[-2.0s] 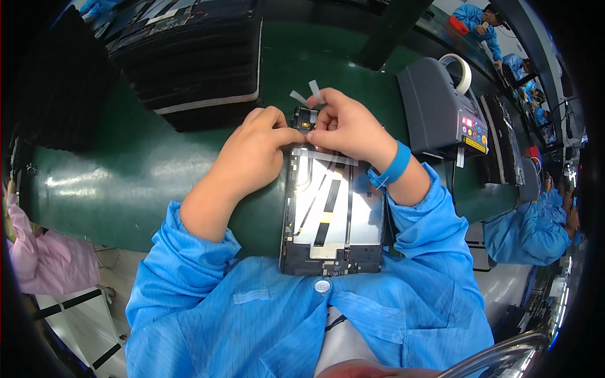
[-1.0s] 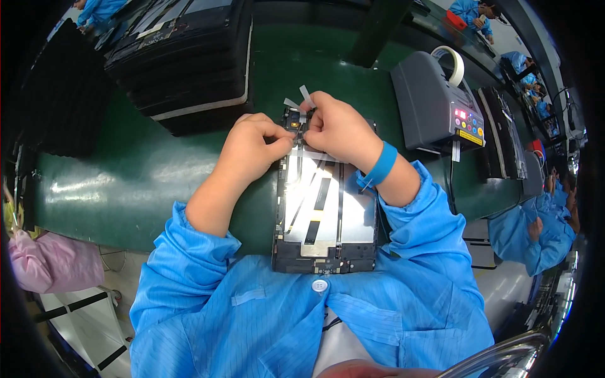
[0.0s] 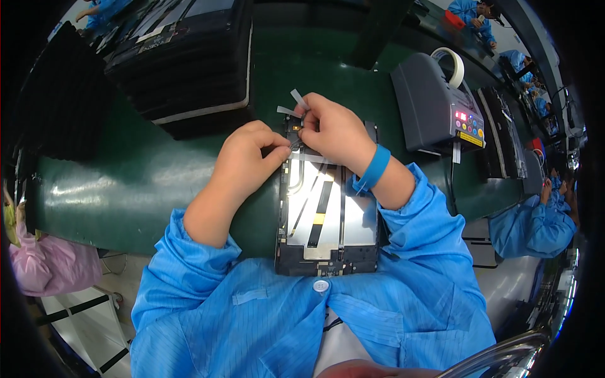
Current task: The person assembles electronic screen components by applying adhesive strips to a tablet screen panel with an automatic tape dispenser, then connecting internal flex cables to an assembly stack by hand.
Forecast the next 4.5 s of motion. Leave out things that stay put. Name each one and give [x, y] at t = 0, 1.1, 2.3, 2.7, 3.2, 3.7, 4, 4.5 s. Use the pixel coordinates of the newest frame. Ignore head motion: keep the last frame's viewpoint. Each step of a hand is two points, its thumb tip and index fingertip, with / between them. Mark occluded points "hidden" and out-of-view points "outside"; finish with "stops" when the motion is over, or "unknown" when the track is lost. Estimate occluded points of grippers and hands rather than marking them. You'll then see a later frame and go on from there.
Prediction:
short adhesive tape strip: [285, 111] [284, 116] [298, 126] [304, 135] [304, 127] stops
short adhesive tape strip: [299, 98] [295, 103] [301, 119] [306, 110] [311, 88] [310, 117] hidden hidden
left hand: [284, 153]/[284, 145] [274, 157]/[292, 141] [275, 159]/[290, 149] [273, 158]/[296, 143] [275, 159]/[298, 143] [275, 160]/[296, 141] [278, 160]/[291, 141] [257, 149]/[275, 135]
right hand: [307, 133]/[301, 117] [309, 130]/[297, 119] [300, 139]/[305, 132] [307, 125]/[317, 125] [314, 124]/[317, 119] [329, 136]/[309, 132] [323, 155]/[301, 140] [290, 144]/[282, 132]

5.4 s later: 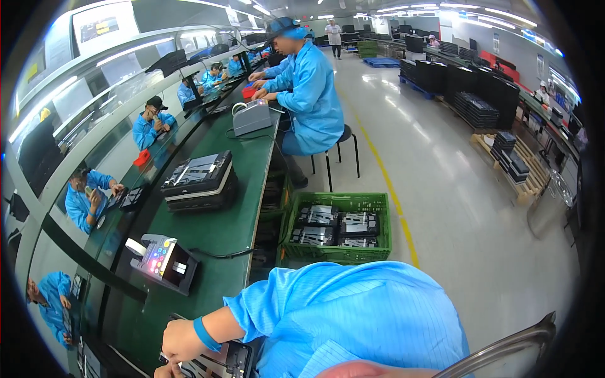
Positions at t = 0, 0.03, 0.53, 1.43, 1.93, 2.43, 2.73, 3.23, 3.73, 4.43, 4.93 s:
short adhesive tape strip: hidden hidden hidden hidden [186, 304] [170, 323] [173, 331] [184, 333] stops
left hand: [174, 363]/[172, 365] [176, 363]/[173, 365] [166, 351]/[167, 348] [184, 360]/[164, 350] [194, 342]/[180, 328] [192, 347]/[184, 337] [191, 348]/[181, 338] [184, 345]/[181, 336] [182, 338]/[181, 336] [186, 338]/[182, 335] [184, 342]/[177, 338]
right hand: [176, 362]/[175, 356] [175, 360]/[174, 354] [172, 342]/[173, 339] [196, 348]/[183, 331] [201, 318]/[192, 305] [188, 324]/[177, 319] [190, 325]/[178, 325] [182, 328]/[186, 325] [185, 328]/[188, 325] [185, 329]/[188, 324] [182, 324]/[186, 316]

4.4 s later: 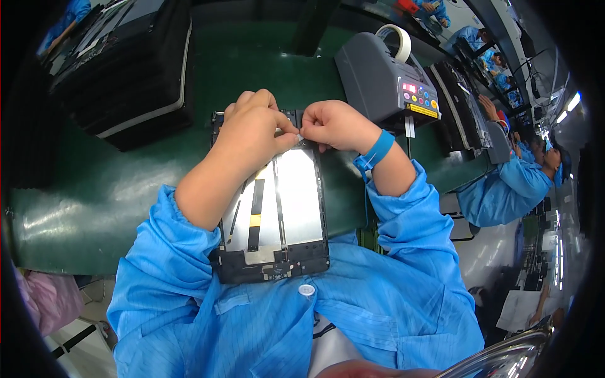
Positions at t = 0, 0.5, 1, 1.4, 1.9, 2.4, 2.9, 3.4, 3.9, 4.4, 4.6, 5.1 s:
tablet screen panel: [268, 192] [268, 192] [265, 188] [250, 100] outside [127, 4] stops
short stack of tablet panels: [461, 108] [461, 108] [461, 108] [461, 108] [461, 108] [461, 108] [461, 108] [461, 108] [442, 106] [426, 105] [434, 111] [446, 165]
short adhesive tape strip: [231, 124] [231, 124] [231, 124] outside hidden hidden hidden hidden hidden hidden hidden hidden
short adhesive tape strip: [300, 137] [298, 135] [299, 134] [331, 2] hidden hidden hidden hidden hidden hidden hidden hidden
left hand: [289, 141]/[289, 132] [283, 142]/[283, 127] [254, 285]/[225, 213] [220, 266]/[159, 148] unknown
right hand: [301, 134]/[307, 135] [301, 126]/[315, 127] [303, 247]/[321, 194] [354, 192]/[360, 109] outside outside/[147, 6] [380, 144]/[362, 114] [446, 183]/[442, 178] [475, 143]/[459, 135] [471, 153]/[451, 138] [470, 144]/[447, 127] [477, 194]/[459, 172]

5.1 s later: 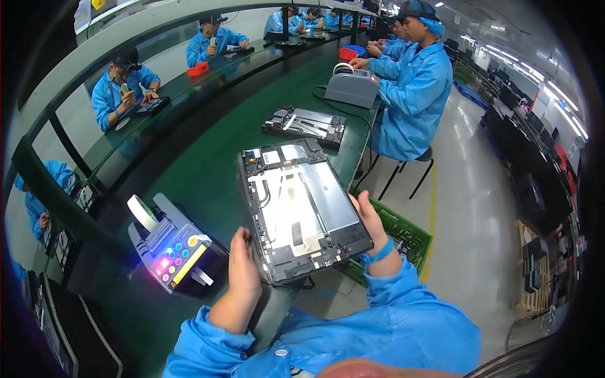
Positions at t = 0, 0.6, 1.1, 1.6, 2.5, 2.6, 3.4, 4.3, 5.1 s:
short stack of tablet panels: [302, 208] [311, 209] [186, 342] [182, 347] [180, 354] [180, 354] [180, 355] [159, 370] [159, 370]
short adhesive tape strip: hidden hidden hidden [200, 276] [205, 265] [205, 265] [208, 264] outside [109, 351]
short adhesive tape strip: hidden hidden hidden [206, 272] [207, 266] [207, 266] [208, 266] outside [102, 359]
left hand: [231, 236]/[248, 225] [220, 237]/[248, 214] outside/[149, 358] outside/[168, 365] outside/[123, 366] outside/[124, 366] outside/[130, 368] outside [137, 375]/[120, 367]
right hand: [359, 191]/[323, 193] [376, 182]/[327, 179] [217, 301]/[177, 307] [180, 315]/[169, 309] [209, 270]/[215, 274] [210, 271]/[215, 274] [212, 257]/[215, 270] outside [132, 362]/[113, 355]

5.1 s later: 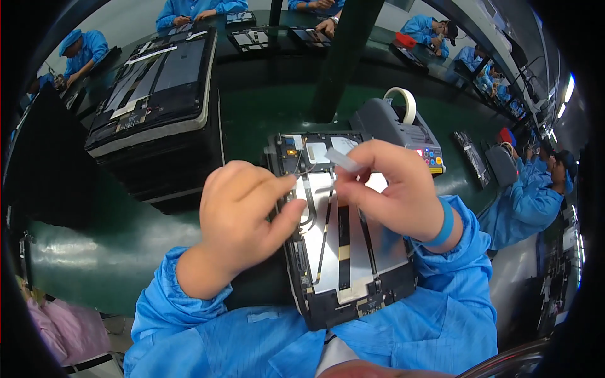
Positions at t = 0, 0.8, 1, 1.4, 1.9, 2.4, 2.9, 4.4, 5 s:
short adhesive tape strip: [338, 161] [277, 130] [282, 125] [281, 128] [296, 127] [318, 154] [302, 162] [305, 152] [303, 148]
short adhesive tape strip: [344, 160] [278, 106] [288, 103] [285, 106] [298, 106] [275, 145] [301, 112] [292, 112] [297, 105]
left hand: [299, 210]/[294, 186] [292, 206]/[284, 180] [293, 201]/[282, 174] [295, 205]/[284, 179] [296, 207]/[293, 170] stops
right hand: [344, 193]/[338, 169] [305, 153]/[279, 115] [308, 152]/[289, 115] [304, 152]/[286, 119] [315, 152]/[303, 115] [307, 170]/[290, 149] [306, 155]/[304, 124] [311, 145]/[306, 122] [309, 147]/[307, 110]

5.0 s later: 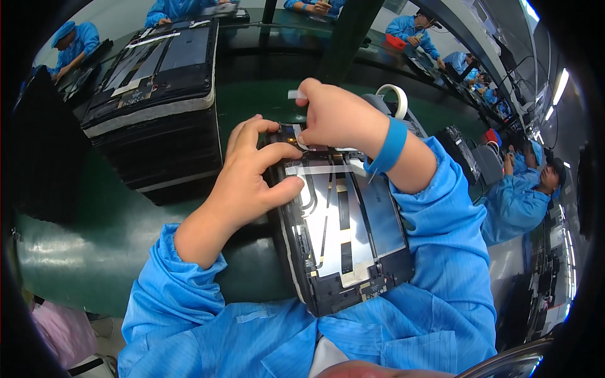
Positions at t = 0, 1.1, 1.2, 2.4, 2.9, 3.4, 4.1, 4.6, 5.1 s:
short stack of tablet panels: [340, 215] [341, 217] [340, 218] [376, 211] [342, 212] stops
short adhesive tape strip: [296, 94] [306, 144] [306, 143] hidden [407, 150] [383, 150] [352, 151] [352, 150] [373, 148]
left hand: [292, 186]/[291, 158] [287, 184]/[290, 153] [286, 183]/[290, 153] [380, 216]/[382, 195] [346, 174]/[358, 149] [341, 175]/[347, 147] [335, 158]/[341, 144] [345, 153]/[339, 144] [317, 279]/[263, 193]
right hand: [305, 137]/[304, 101] [336, 175]/[312, 147] [334, 178]/[311, 149] [401, 219]/[406, 213] [408, 173]/[407, 160] [375, 162]/[368, 147] [358, 146]/[361, 148] [351, 145]/[357, 136] [407, 241]/[393, 190]

